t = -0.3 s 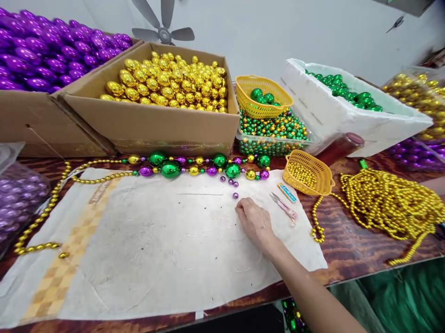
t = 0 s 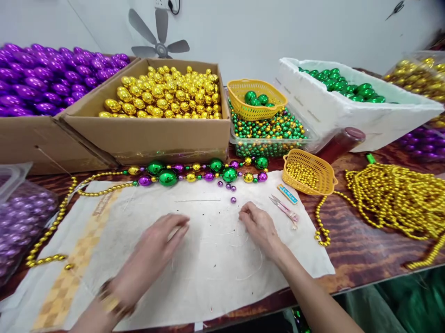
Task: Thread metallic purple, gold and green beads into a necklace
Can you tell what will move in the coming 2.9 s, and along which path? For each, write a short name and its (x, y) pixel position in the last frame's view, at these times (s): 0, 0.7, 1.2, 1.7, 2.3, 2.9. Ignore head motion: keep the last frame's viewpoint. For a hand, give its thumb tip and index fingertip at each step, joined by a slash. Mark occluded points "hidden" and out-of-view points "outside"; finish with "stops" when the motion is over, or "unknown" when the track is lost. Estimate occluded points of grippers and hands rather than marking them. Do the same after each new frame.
long beading needle: (203, 201) (208, 232) (213, 261) (212, 282) (210, 284) (207, 288)
thin white thread: (240, 276) (232, 256) (225, 248) (220, 257) (219, 265) (219, 264)
left hand: (193, 221)/(196, 218) (212, 194)/(211, 196) (219, 259)/(219, 252) (218, 285)/(220, 265) (211, 294)/(215, 271) (208, 300)/(214, 279)
right hand: (243, 214)/(242, 218) (249, 228)/(247, 232) (237, 250)/(233, 252) (231, 278)/(229, 289) (228, 289)/(224, 302) (224, 292)/(219, 305)

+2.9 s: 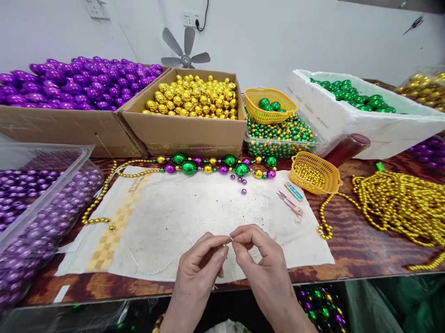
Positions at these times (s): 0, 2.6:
long beading needle: (224, 244) (300, 241)
thin white thread: (230, 239) (163, 271)
left hand: (225, 250)/(230, 237) (288, 264)/(296, 270)

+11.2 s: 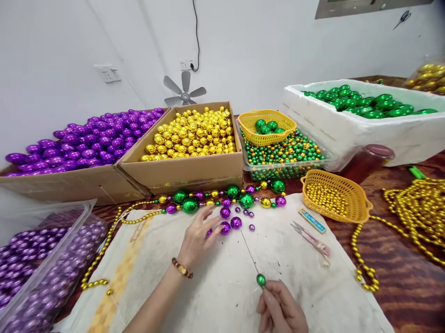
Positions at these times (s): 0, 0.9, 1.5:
long beading needle: hidden (244, 260) (229, 254)
small green bead: hidden (249, 270) (237, 251)
medium purple bead: (210, 231) (215, 241) (213, 254)
left hand: (220, 228)/(224, 218) (216, 251)/(214, 232) (216, 260)/(215, 244)

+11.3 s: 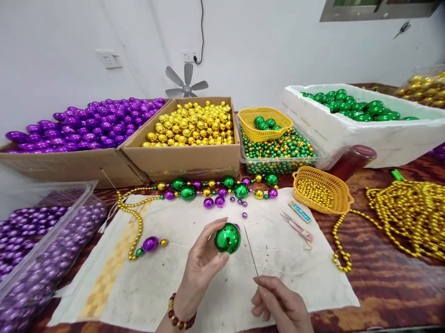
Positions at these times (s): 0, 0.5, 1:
long beading needle: (251, 252) (245, 261) (239, 271)
large green bead: (227, 238) (217, 226) (217, 227)
left hand: (226, 249)/(224, 225) (214, 231)/(211, 213) (211, 227)/(212, 211)

